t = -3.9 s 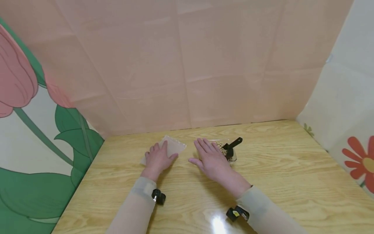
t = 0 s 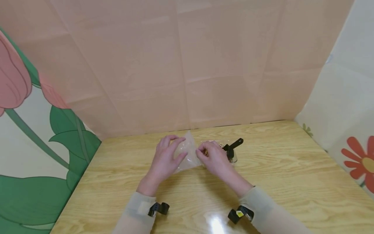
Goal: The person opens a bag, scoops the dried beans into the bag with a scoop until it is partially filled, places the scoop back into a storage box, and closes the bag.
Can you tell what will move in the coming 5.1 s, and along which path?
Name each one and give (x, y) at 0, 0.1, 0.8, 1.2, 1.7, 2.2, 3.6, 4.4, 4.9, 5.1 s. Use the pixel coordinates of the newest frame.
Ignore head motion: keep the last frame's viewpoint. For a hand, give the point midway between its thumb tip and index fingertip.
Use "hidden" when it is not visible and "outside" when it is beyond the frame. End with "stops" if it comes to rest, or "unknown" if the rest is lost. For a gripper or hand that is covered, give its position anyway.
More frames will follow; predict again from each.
left hand: (192, 146) (192, 145) (197, 143) (198, 146) (197, 147) (198, 148) (198, 151) (190, 150) (186, 151) (182, 150)

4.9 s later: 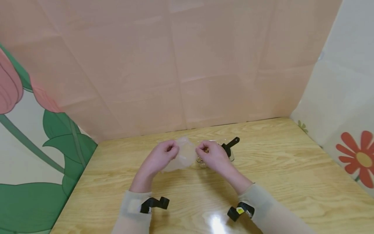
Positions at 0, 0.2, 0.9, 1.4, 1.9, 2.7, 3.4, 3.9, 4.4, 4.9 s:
right hand: (204, 151) (206, 151) (203, 153) (199, 151) (202, 142) (219, 134) (232, 141) (234, 145) (236, 149) (241, 144)

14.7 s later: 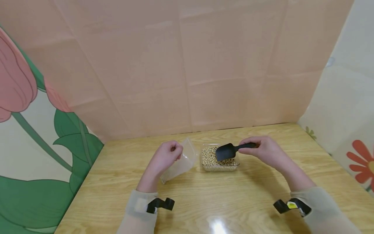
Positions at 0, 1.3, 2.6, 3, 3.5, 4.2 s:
black plastic scoop: (233, 150) (225, 155) (226, 155) (225, 153) (227, 149) (226, 144)
right hand: (245, 148) (236, 155) (238, 153) (238, 152) (241, 150) (241, 145)

